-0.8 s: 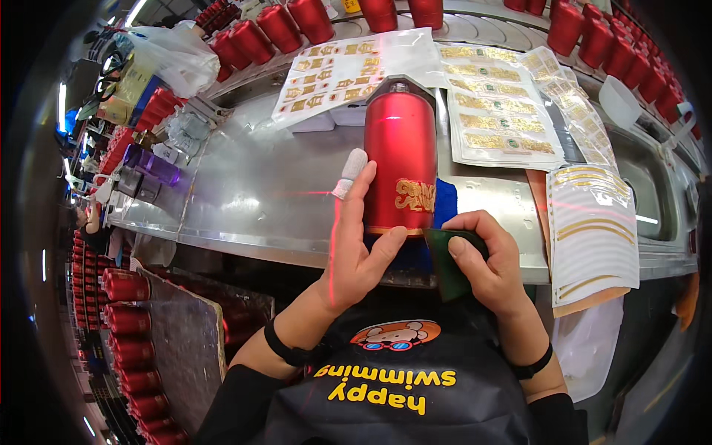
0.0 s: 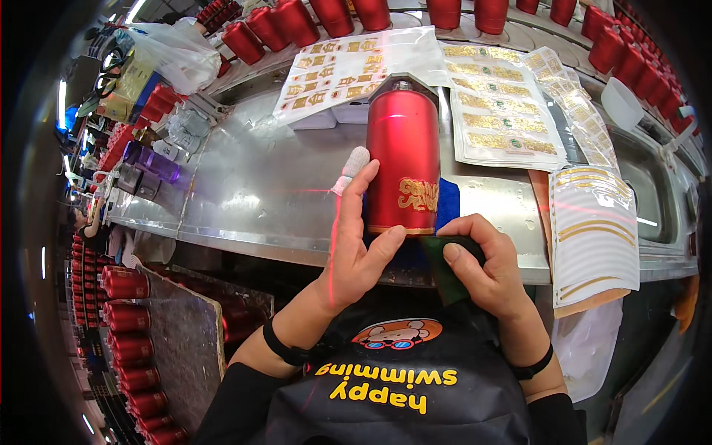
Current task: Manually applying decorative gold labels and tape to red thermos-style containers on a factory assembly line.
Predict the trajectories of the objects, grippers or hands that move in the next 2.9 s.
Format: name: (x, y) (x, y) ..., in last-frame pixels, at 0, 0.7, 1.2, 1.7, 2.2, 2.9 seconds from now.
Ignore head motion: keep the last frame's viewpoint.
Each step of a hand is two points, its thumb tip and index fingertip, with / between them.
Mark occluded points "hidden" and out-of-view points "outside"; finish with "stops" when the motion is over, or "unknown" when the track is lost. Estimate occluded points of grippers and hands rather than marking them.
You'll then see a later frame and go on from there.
left hand: (396, 230)/(370, 164) (387, 234)/(403, 195) (394, 240)/(412, 228) (395, 239)/(409, 229) (396, 239)/(410, 229) (404, 227)/(402, 199)
right hand: (450, 248)/(445, 237) (455, 237)/(457, 226) (451, 237)/(454, 227) (451, 235)/(453, 225) (451, 236)/(453, 225) (443, 239)/(443, 228)

